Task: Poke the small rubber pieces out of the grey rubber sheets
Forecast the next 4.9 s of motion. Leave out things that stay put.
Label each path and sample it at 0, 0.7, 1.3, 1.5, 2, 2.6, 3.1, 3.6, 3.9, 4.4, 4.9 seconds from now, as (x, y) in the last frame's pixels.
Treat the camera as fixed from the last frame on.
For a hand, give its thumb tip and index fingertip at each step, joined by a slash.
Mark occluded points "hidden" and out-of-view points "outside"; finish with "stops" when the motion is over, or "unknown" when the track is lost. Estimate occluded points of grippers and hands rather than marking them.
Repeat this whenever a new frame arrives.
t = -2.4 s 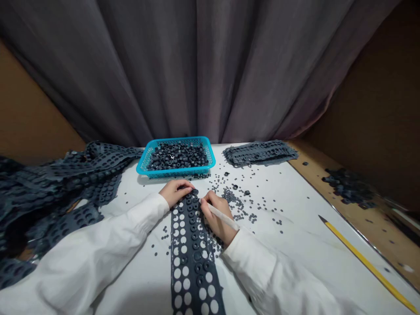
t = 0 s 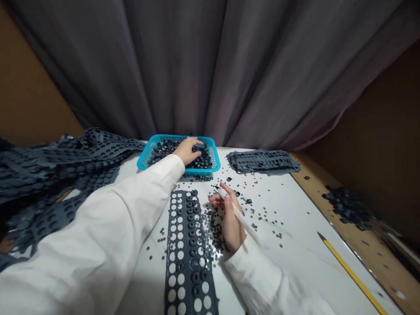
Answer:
grey perforated rubber sheet: (188, 245) (189, 254) (193, 243) (194, 246) (193, 245) (193, 246) (192, 242) (192, 242) (192, 241) (192, 242) (191, 250)
white poking tool: (240, 217) (223, 200) (222, 206) (225, 206) (219, 193) (218, 197) (215, 201) (214, 202) (214, 202) (216, 202) (264, 230)
left hand: (201, 151)/(203, 145) (193, 196)/(197, 196) (190, 182)/(190, 185) (190, 186)/(190, 186) (193, 187)/(197, 183) (198, 184)/(196, 188) (190, 182)/(191, 185) (190, 182)/(191, 184) (190, 182)/(190, 184) (190, 181)/(191, 182) (191, 179)/(194, 181)
right hand: (228, 195)/(220, 185) (209, 194)/(207, 199) (208, 198)/(208, 205) (209, 197)/(208, 202) (206, 186)/(204, 190) (205, 190)/(204, 194) (204, 193)/(202, 197) (204, 193)/(202, 197) (204, 193)/(202, 197) (204, 192)/(202, 197) (237, 202)/(234, 206)

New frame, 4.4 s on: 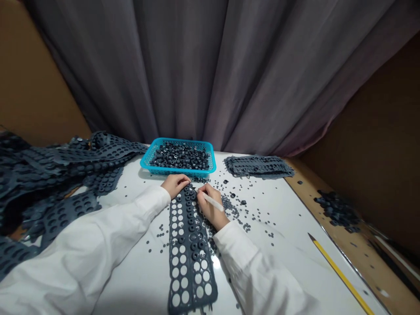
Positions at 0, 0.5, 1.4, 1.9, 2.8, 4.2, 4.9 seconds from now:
grey perforated rubber sheet: (189, 238) (189, 238) (198, 254) (185, 246) (183, 251) (175, 246) (173, 252)
white poking tool: (212, 201) (252, 222) (220, 277) outside (217, 204) (216, 314) outside
left hand: (188, 182)/(190, 183) (190, 178)/(192, 181) (154, 300)/(159, 276) (141, 272)/(151, 261) (136, 310)/(131, 313) (162, 295)/(171, 294) (140, 242)/(143, 236)
right hand: (201, 192)/(199, 196) (229, 198)/(227, 202) (218, 200)/(213, 187) (170, 292)/(166, 272) (223, 200)/(218, 192) (192, 294)/(186, 310) (196, 291)/(190, 303)

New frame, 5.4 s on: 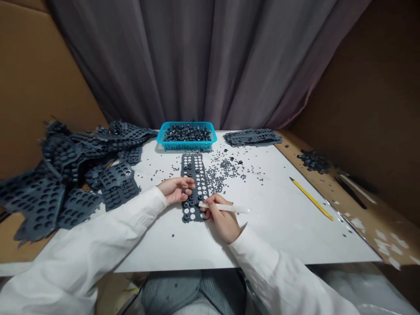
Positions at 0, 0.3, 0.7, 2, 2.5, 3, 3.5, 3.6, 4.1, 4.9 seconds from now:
white poking tool: (224, 207) (224, 211) (223, 215) (222, 201) (223, 203) (222, 207) (230, 204) (232, 199) (239, 206) (239, 212)
handful of small dark rubber pieces: (183, 190) hidden hidden hidden hidden hidden (172, 180) (175, 185) (180, 197) (180, 200)
left hand: (189, 187)/(192, 182) (192, 206)/(195, 205) (192, 195)/(190, 197) (190, 185)/(189, 188) (190, 199)/(195, 198) (193, 196)/(192, 199) (186, 182)/(183, 180) (188, 189)/(186, 184) (193, 204)/(194, 197) (194, 205)/(196, 199)
right hand: (208, 199)/(206, 206) (208, 201)/(206, 209) (209, 203)/(207, 212) (206, 193)/(204, 201) (207, 193)/(205, 202) (207, 197)/(206, 206) (212, 192)/(208, 197) (215, 188)/(211, 188) (204, 204)/(209, 204) (205, 208)/(210, 209)

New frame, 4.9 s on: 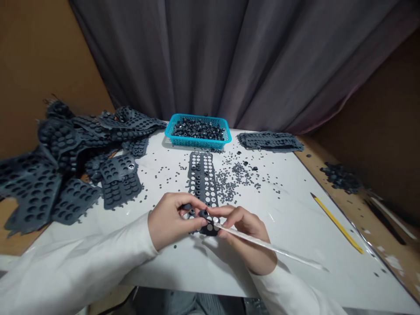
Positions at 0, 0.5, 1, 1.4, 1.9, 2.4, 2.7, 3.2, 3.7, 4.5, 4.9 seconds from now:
white poking tool: (266, 245) (273, 252) (254, 269) (284, 256) (368, 173) (381, 159) (252, 188) (232, 198) (232, 199) (240, 191) (246, 203)
handful of small dark rubber pieces: (188, 210) (191, 212) (194, 222) (202, 180) hidden hidden hidden hidden hidden hidden hidden
small dark rubber cap: (204, 214) (206, 215) (216, 225) (242, 215) hidden hidden hidden hidden hidden hidden hidden
left hand: (203, 219)/(206, 212) (208, 217)/(210, 212) (219, 231)/(214, 230) (218, 185)/(215, 182) (202, 123)/(205, 112) (199, 189)/(203, 186) (195, 201)/(202, 198) (198, 201)/(201, 199) (198, 196)/(198, 201) (201, 191)/(195, 188) (203, 206)/(202, 196)
right hand: (220, 229)/(226, 232) (233, 225)/(234, 223) (222, 237)/(248, 240) (243, 219)/(268, 220) (358, 166)/(381, 166) (348, 140)/(331, 143) (225, 184)/(224, 186) (211, 197)/(215, 200) (211, 198)/(216, 200) (218, 184)/(215, 180) (215, 200)/(217, 200)

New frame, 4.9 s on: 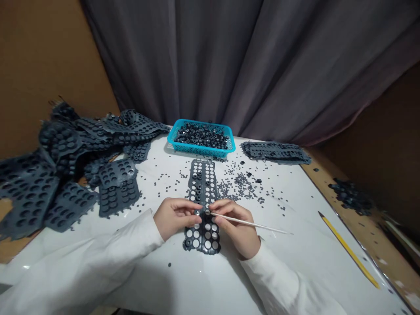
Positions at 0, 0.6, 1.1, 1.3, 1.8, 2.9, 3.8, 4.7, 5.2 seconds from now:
white poking tool: (249, 224) (249, 236) (246, 237) (246, 236) (245, 236) (246, 235) (236, 208) (230, 210) (231, 197)
small dark rubber ring: (207, 213) (204, 220) (203, 220) (203, 222) (203, 224) (203, 225) hidden hidden hidden
left hand: (203, 222)/(202, 209) (199, 222)/(202, 215) (201, 223)/(199, 223) (201, 225)/(198, 225) (201, 226)/(196, 227) (201, 227)/(196, 229) (196, 201)/(196, 198) (201, 200)/(199, 204) (186, 181)/(188, 181)
right hand: (215, 217)/(217, 218) (210, 227)/(214, 228) (210, 227)/(211, 231) (209, 228)/(212, 230) (209, 228)/(212, 230) (208, 229)/(210, 229) (210, 201)/(214, 207) (210, 203)/(214, 211) (211, 193)/(216, 200)

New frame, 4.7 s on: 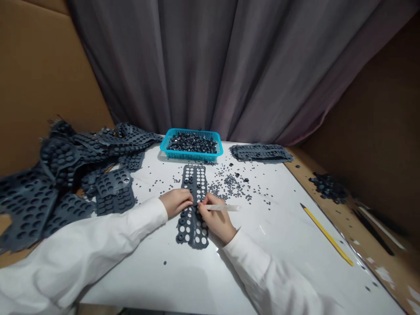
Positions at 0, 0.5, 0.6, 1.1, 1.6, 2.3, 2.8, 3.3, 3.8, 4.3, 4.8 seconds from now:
white poking tool: (219, 207) (219, 196) (220, 198) (219, 200) (219, 199) (219, 194) (220, 195) (229, 202) (207, 221) (211, 224) (224, 206)
small dark rubber ring: hidden hidden hidden hidden hidden (191, 189) (190, 191) (192, 197) (191, 202) (193, 202) (191, 194)
left hand: (193, 201)/(192, 205) (178, 185)/(180, 185) (186, 190)/(185, 190) (192, 202)/(192, 203) (179, 171)/(177, 177) (188, 184)/(189, 187) (188, 192)/(192, 188) (189, 194)/(196, 192) (192, 201)/(196, 200) (195, 202)/(192, 205) (190, 193)/(190, 195)
right hand: (201, 202)/(205, 209) (202, 194)/(206, 200) (201, 195)/(205, 200) (200, 197)/(203, 202) (200, 197)/(204, 201) (199, 190)/(203, 196) (200, 191)/(203, 197) (210, 186)/(208, 186) (194, 206)/(191, 204) (190, 207)/(194, 208) (211, 187)/(208, 191)

